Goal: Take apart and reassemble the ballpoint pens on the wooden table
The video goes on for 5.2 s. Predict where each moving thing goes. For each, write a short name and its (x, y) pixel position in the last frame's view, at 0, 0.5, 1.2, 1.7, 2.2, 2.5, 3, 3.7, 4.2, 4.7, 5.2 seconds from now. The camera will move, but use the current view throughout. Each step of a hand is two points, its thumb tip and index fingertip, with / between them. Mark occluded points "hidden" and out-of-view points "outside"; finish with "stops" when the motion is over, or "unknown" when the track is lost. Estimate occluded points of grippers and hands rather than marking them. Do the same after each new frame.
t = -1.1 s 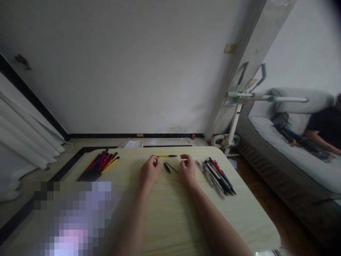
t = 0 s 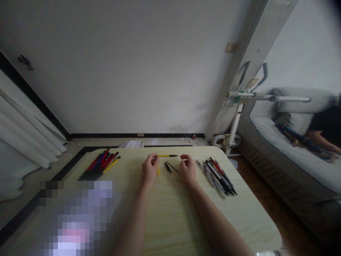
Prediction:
yellow pen barrel: (157, 166) (154, 160) (153, 157) (154, 156) (155, 157) (158, 158) (157, 157) (155, 155) (156, 154) (156, 153) (159, 156)
left hand: (159, 159)/(158, 155) (152, 155)/(148, 152) (149, 155)/(147, 152) (149, 155)/(148, 153) (149, 155)/(149, 154) (152, 155)/(152, 154) (151, 156)/(151, 155) (151, 156)/(149, 156) (152, 157)/(149, 157) (153, 156)/(152, 157) (155, 158)/(154, 157)

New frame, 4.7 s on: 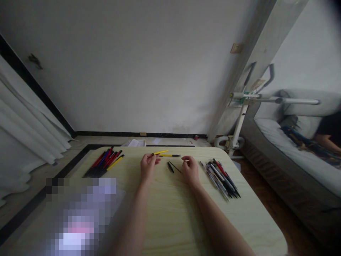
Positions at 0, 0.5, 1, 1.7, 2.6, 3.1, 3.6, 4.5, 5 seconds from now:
yellow pen barrel: (160, 152) (163, 156) (163, 156) (162, 159) (161, 160) (163, 160) (165, 158) (159, 158) (159, 159)
left hand: (156, 155)/(155, 156) (158, 157)/(157, 156) (158, 157)/(157, 156) (158, 157)/(156, 155) (159, 158)/(157, 153) (161, 159)/(162, 154) (161, 159)/(161, 157) (157, 155)/(155, 154) (159, 156)/(158, 154)

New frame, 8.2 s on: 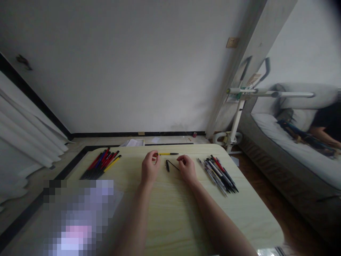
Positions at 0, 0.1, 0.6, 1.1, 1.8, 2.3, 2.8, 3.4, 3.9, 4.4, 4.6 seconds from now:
left hand: (159, 157)/(159, 152) (160, 157)/(158, 151) (159, 157)/(158, 151) (159, 158)/(157, 150) (158, 157)/(154, 150) (153, 155)/(149, 150) (152, 155)/(148, 151) (154, 154)/(151, 150) (159, 155)/(156, 150) stops
right hand: (182, 163)/(178, 160) (182, 163)/(178, 160) (182, 162)/(177, 161) (181, 162)/(177, 161) (178, 163)/(175, 161) (168, 168)/(166, 165) (166, 168)/(164, 167) (171, 164)/(167, 161) (171, 164)/(168, 164) stops

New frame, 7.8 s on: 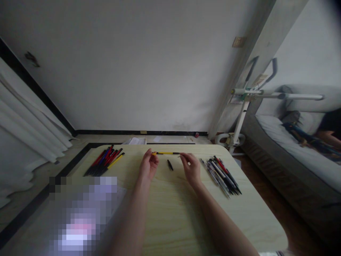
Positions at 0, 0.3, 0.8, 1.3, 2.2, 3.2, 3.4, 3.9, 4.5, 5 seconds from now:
yellow pen barrel: (153, 154) (154, 154) (154, 155) (154, 155) (161, 156) (165, 155) (166, 156) (169, 158) stops
thin black ink refill: (181, 155) (181, 158) (180, 159) (180, 159) (181, 154) (178, 156) (178, 157) (177, 158) stops
left hand: (152, 153)/(152, 150) (153, 153)/(152, 150) (153, 153)/(153, 150) (154, 153)/(154, 150) (160, 152)/(158, 151) (163, 154)/(163, 152) (164, 155)/(164, 152) (166, 157)/(168, 153) (167, 157)/(168, 153) (167, 158)/(170, 156)

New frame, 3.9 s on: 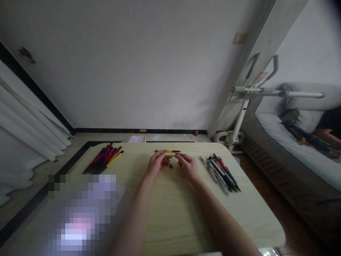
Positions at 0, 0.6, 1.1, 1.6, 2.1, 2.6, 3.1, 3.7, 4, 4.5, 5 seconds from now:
yellow pen barrel: (168, 156) (168, 157) (168, 156) (160, 153) (154, 152) stops
thin black ink refill: (176, 156) (175, 157) (174, 156) (167, 149) (159, 149) stops
left hand: (166, 155)/(167, 151) (166, 155)/(168, 151) (166, 156)/(169, 154) (158, 153)/(159, 150) (153, 154)/(154, 151) stops
right hand: (179, 156)/(175, 156) (178, 157)/(173, 156) (178, 158)/(174, 155) (172, 164)/(170, 159) (170, 168)/(168, 165) (170, 168)/(168, 166) (171, 167)/(170, 166) (172, 169)/(171, 170) (172, 170)/(172, 171) (172, 179)/(173, 177) (173, 184)/(174, 183)

